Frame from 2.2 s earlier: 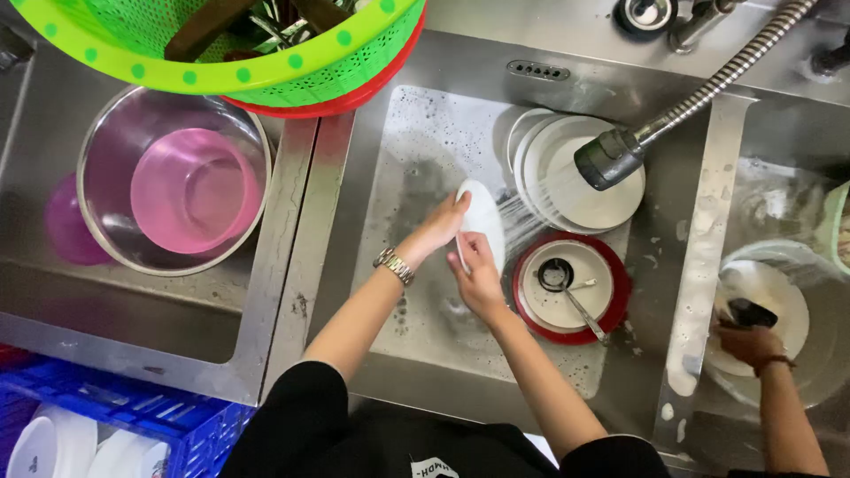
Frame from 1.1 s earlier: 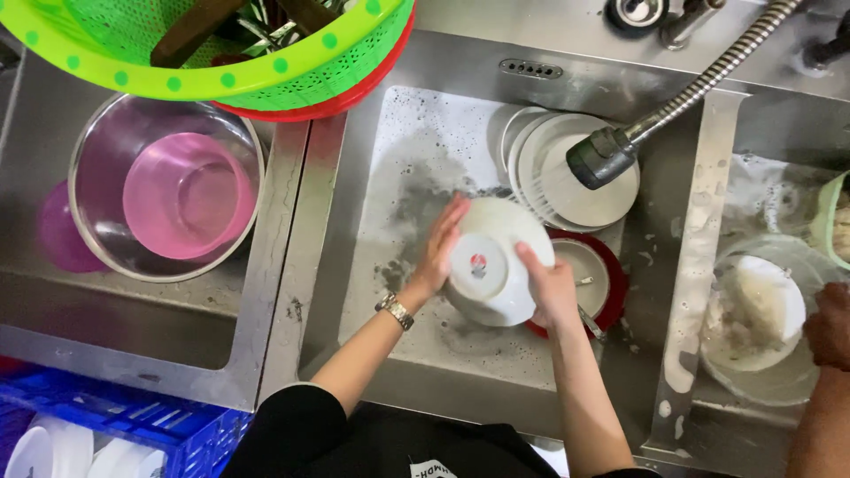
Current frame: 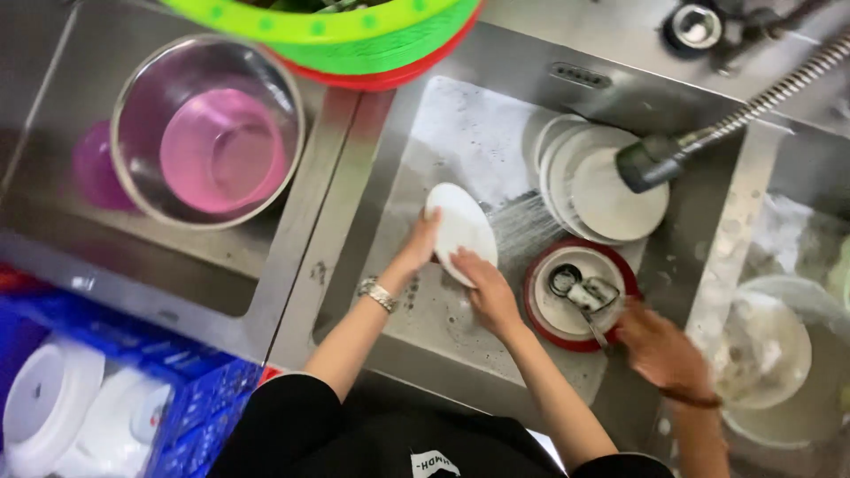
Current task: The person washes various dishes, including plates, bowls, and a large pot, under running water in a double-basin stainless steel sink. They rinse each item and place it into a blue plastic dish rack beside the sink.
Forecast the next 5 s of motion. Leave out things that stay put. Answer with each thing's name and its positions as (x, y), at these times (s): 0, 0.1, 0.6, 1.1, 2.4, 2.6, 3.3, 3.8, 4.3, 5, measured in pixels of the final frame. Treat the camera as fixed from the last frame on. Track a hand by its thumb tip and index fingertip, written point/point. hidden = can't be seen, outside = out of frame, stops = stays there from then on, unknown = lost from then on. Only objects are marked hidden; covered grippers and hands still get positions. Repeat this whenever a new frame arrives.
white bowl with red logo: (461, 232) (459, 231) (351, 239) (53, 397) (78, 384) stops
white bowl with red logo: (619, 194) (619, 194) (619, 194) (619, 194) (619, 194) (619, 194) (581, 224) (480, 259) (462, 260) (521, 257)
white plate with dark logo: (604, 185) (604, 185) (604, 185) (604, 185) (604, 185) (604, 185) (574, 210) (472, 252) (457, 246) (457, 246)
white plate with dark logo: (595, 182) (595, 182) (595, 182) (595, 182) (595, 182) (595, 182) (567, 212) (466, 253) hidden hidden
left hand: (443, 205)/(434, 203) (480, 221)/(448, 205) (314, 287)/(290, 253) (45, 446)/outside (447, 320)/(451, 309) (456, 310)/(455, 302) (457, 298)/(456, 292) (452, 290)/(438, 277) (440, 281)/(431, 277) (517, 245)/(521, 223)
right hand: (464, 282)/(451, 253) (469, 277)/(470, 271) (397, 240)/(402, 227) (97, 371)/(103, 357) (548, 280)/(559, 280) (597, 272)/(619, 284) (584, 246)/(602, 224) (505, 265)/(526, 247) (454, 316)/(469, 280) (516, 240)/(509, 255)

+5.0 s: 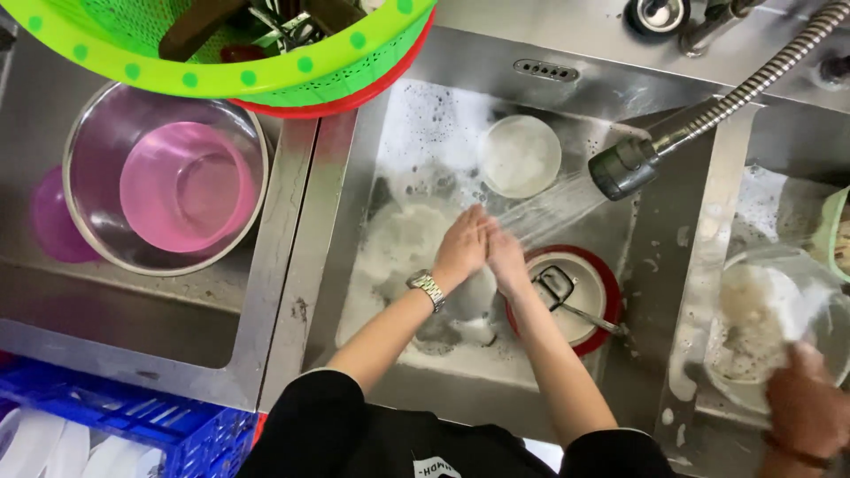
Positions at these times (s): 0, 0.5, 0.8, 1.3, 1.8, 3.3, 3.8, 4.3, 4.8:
white bowl with red logo: (483, 246) (480, 260) (496, 250) (493, 273) (505, 265) (454, 213) (487, 252) (404, 306) outside
left hand: (483, 231)/(484, 207) (463, 217)/(474, 199) (497, 252)/(502, 227) (460, 213)/(468, 211) (482, 231)/(490, 238) (469, 211)/(444, 188) (441, 241)/(443, 213) (375, 280)/(355, 251) outside
right hand: (482, 225)/(478, 242) (519, 230)/(514, 243) (513, 225)/(497, 238) (491, 273)/(495, 278) (475, 247)/(496, 215) (457, 253)/(455, 251) (538, 243)/(532, 235) (422, 262)/(425, 261) (116, 412)/(114, 402)

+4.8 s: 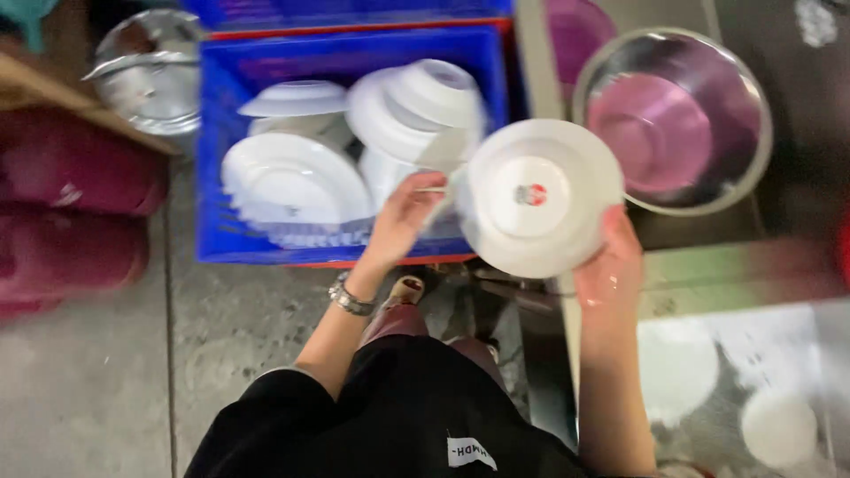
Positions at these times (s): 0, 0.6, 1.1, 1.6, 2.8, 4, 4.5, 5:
white bowl with red logo: (542, 197) (284, 230) (293, 232) (293, 232) hidden hidden hidden hidden
white plate with dark logo: (671, 372) (671, 372) (671, 372) (671, 372) (613, 375) (724, 447) outside outside
left hand: (433, 195)/(442, 174) (241, 208)/(240, 193) (303, 181)/(306, 163) (593, 292)/(608, 289) (611, 371)/(610, 362) (740, 471)/(771, 463) (714, 425)/(735, 425) (736, 436)/(724, 452)
right hand: (615, 208)/(599, 195) (319, 213)/(326, 219) (388, 213)/(378, 200) (638, 383)/(647, 376) (567, 388)/(572, 385) outside/(746, 454) outside outside

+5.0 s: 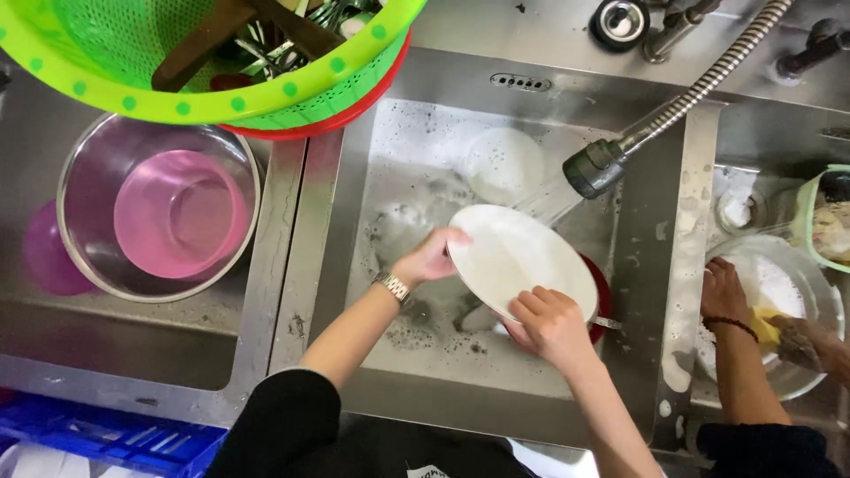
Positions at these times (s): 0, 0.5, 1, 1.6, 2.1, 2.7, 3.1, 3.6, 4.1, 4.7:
white plate with dark logo: (523, 266) (494, 274) (471, 257) (514, 260) (447, 243) (457, 236) (477, 242) (449, 263) (458, 230) (462, 247)
left hand: (458, 223)/(478, 230) (464, 230)/(465, 262) (440, 237)/(444, 245) (467, 260)/(463, 245) (409, 236)/(386, 230) (486, 268)/(499, 243) (437, 247)/(398, 208) (393, 265)/(428, 249) (404, 255)/(396, 199) (496, 262)/(503, 225)
right hand: (503, 307)/(520, 315) (452, 252)/(472, 218) (501, 224)/(521, 227) (562, 279)/(591, 254) (511, 247)/(500, 257) (514, 245)/(500, 256) (526, 258)/(523, 267) (519, 242)/(490, 252) (526, 203)/(516, 214) (512, 231)/(495, 235)

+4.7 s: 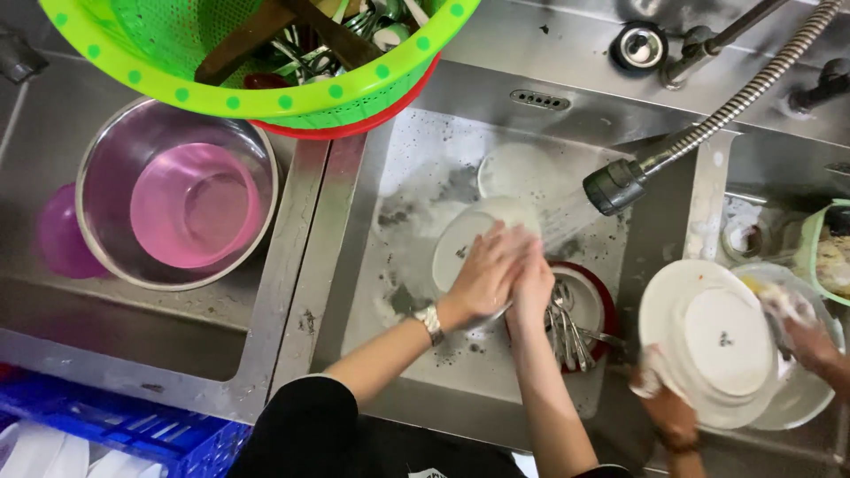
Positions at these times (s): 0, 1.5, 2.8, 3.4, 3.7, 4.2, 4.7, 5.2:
white plate with dark logo: (486, 255) (518, 274) (493, 271) (455, 229) (487, 232) (454, 310) (216, 388) outside
left hand: (515, 273)/(525, 236) (472, 245)/(480, 256) (459, 252)/(465, 253) (504, 229)/(458, 188) (490, 273)/(500, 244) (387, 289)/(381, 265) (164, 425)/(147, 393) outside
right hand: (534, 243)/(516, 245) (467, 257)/(494, 222) (464, 240)/(476, 204) (457, 266)/(463, 260) (504, 256)/(507, 249) (517, 306)/(515, 301) (343, 311)/(332, 307) outside

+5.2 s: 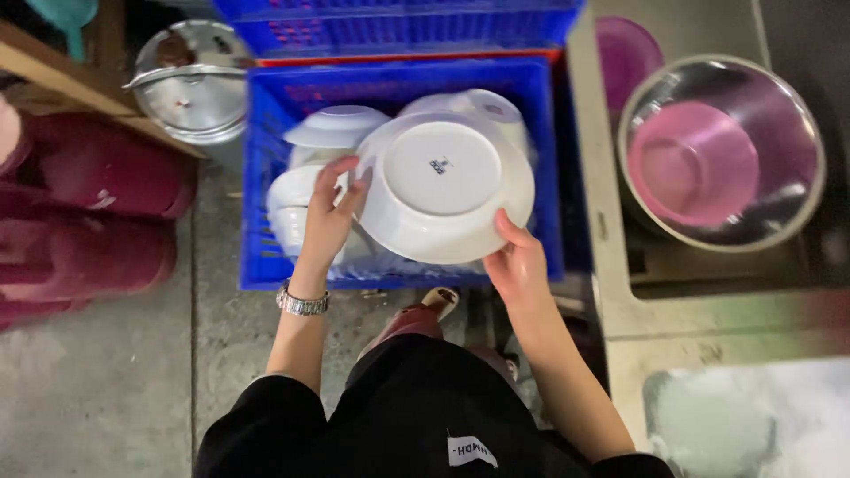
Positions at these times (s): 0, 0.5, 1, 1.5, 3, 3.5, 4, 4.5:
white plate with dark logo: (444, 186) (342, 155) (358, 146) (379, 159) hidden hidden hidden hidden
white plate with dark logo: (691, 381) (691, 381) (691, 381) (691, 381) (632, 422) (670, 473) (719, 473) outside
left hand: (364, 183)/(359, 157) (304, 179)/(296, 157) (313, 164)/(307, 137) (631, 315)/(657, 309) (676, 402)/(683, 397) (710, 404)/(722, 402) outside (783, 454)/(760, 438)
right hand: (502, 214)/(496, 206) (380, 165)/(387, 165) (438, 188)/(438, 182) (670, 373)/(663, 359) (604, 427)/(614, 422) outside outside outside

